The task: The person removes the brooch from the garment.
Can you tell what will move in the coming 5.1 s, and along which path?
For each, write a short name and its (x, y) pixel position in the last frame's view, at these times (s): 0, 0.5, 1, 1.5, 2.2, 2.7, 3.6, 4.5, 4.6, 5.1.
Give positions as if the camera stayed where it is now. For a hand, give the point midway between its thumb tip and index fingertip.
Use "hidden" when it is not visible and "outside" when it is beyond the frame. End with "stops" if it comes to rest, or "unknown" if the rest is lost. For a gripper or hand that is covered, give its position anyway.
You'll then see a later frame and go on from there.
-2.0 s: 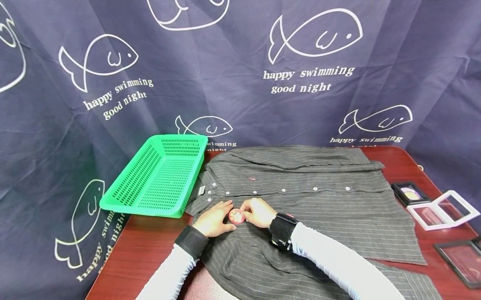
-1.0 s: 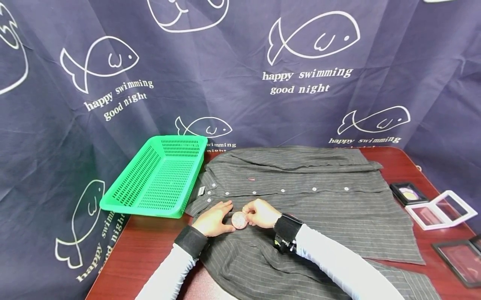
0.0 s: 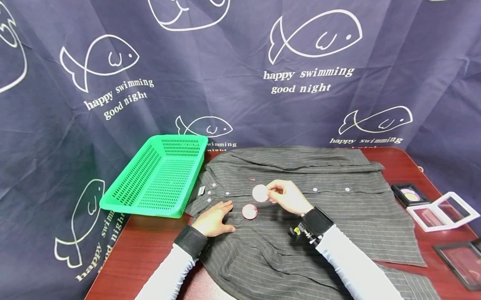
round red brooch with yellow design: (260, 193) (274, 181) (275, 180) (276, 181) (275, 180) (273, 180) (266, 186) stops
right hand: (271, 195) (285, 182) (285, 182) (288, 182) (287, 182) (286, 183) (278, 189) (276, 190) (277, 189) (280, 184)

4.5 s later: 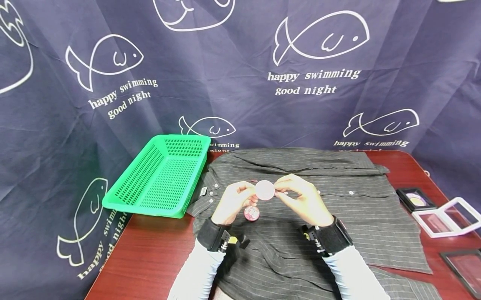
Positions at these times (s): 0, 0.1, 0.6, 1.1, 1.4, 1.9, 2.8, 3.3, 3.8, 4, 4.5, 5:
round red brooch with yellow design: (265, 190) (265, 190) (268, 192) (270, 195) (270, 196) (271, 196) (271, 197) (272, 196) (270, 198) (270, 198) (268, 196) (263, 192)
left hand: (261, 192) (262, 192) (264, 194) (267, 196) (267, 196) (268, 197) (269, 198) (269, 197) (268, 198) (267, 198) (264, 196) (260, 191)

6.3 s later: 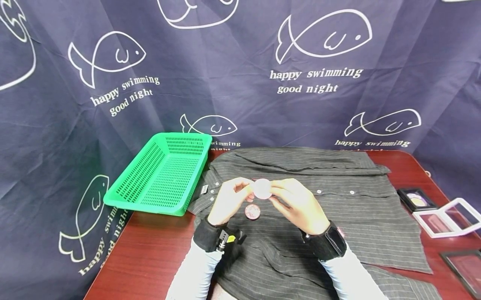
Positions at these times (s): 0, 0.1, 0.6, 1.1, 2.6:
round red brooch with yellow design: (262, 189) (263, 188) (264, 187) (269, 186) (361, 179)
left hand: (261, 187) (261, 187) (263, 186) (261, 190) (246, 206)
right hand: (273, 194) (273, 194) (276, 192) (283, 190) (374, 185)

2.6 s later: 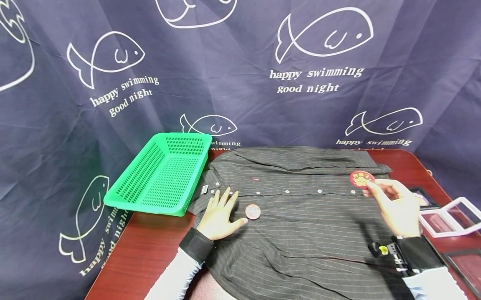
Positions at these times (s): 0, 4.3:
left hand: (246, 207) (246, 219)

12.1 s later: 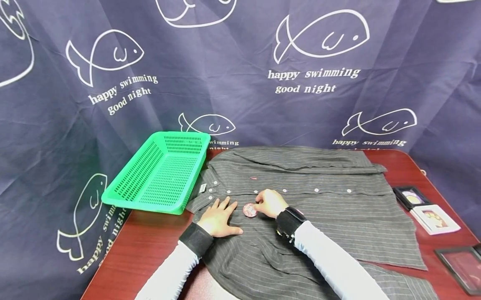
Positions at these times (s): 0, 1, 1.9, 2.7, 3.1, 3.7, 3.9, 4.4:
left hand: (243, 217) (250, 216) (252, 217) (251, 217) (251, 217) (252, 215) (252, 211) (257, 215)
right hand: (260, 207) (260, 209) (259, 207) (258, 209) (259, 213) (262, 216) (262, 217) (262, 221)

